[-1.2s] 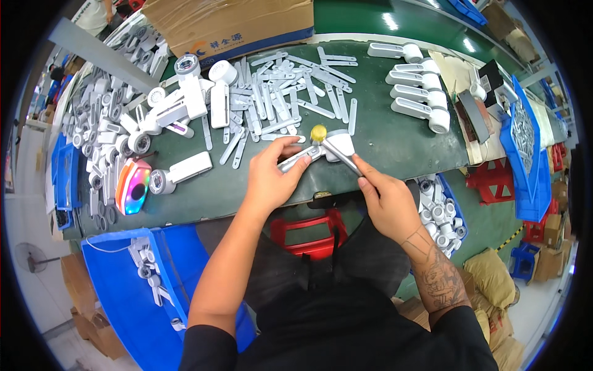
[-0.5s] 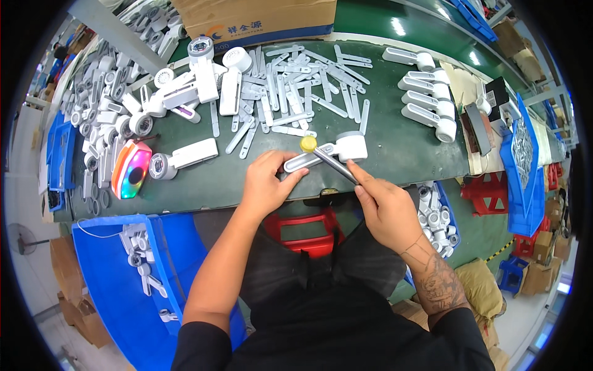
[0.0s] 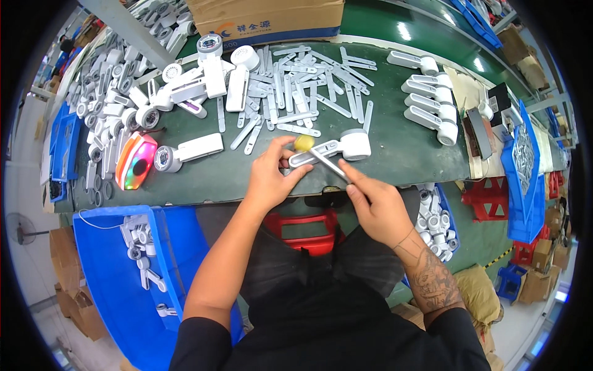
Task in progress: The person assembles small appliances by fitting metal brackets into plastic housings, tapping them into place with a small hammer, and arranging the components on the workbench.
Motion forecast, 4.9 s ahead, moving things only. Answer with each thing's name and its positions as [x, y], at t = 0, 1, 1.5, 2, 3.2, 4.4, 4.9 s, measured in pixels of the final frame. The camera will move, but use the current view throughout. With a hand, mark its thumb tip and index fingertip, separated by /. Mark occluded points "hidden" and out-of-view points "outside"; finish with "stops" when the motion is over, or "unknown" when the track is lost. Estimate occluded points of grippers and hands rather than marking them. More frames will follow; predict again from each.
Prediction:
small yellow-tipped hammer: [327, 162] [455, 125] [445, 180] [428, 174] [314, 203] [305, 186] [307, 187]
white plastic housing with fitted bracket: [335, 148] [435, 136] [437, 128] stops
white plastic housing with purple slot: [186, 152] [186, 152] [186, 152] [190, 150] [357, 157] stops
left hand: [308, 168]/[295, 141] [414, 134]/[422, 129] [147, 155]/[140, 142] [190, 161]/[187, 138] [316, 169]/[321, 157] [315, 167]/[318, 157] [318, 172]/[320, 164]
right hand: [349, 189]/[345, 159] [441, 144]/[451, 137] [443, 178]/[451, 167] [426, 177]/[428, 170] [348, 181]/[344, 163] [339, 183]/[334, 164] [340, 184]/[334, 164]

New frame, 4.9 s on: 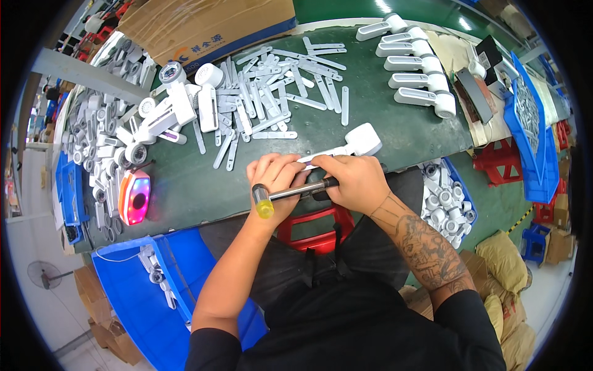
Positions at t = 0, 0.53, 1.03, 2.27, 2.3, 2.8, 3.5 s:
small yellow-tipped hammer: [294, 191] [377, 124] [332, 123] [381, 118] [381, 119] [380, 118] [383, 123]
white plastic housing with purple slot: [340, 150] [338, 150] [313, 137] [315, 155] [315, 155] [315, 155] [320, 153]
flat gray bracket strip: hidden hidden hidden hidden hidden [265, 50] [310, 155]
left hand: [304, 173]/[303, 165] [307, 169]/[304, 148] [311, 169]/[294, 148] [280, 88]/[278, 84] [279, 88]/[277, 84] [268, 58]/[264, 57] [313, 158]/[314, 149]
right hand: [328, 181]/[316, 162] [377, 142]/[378, 115] [342, 154]/[346, 114] [398, 125]/[408, 134] [398, 124]/[408, 133] [398, 125]/[409, 133] [400, 134]/[408, 134]

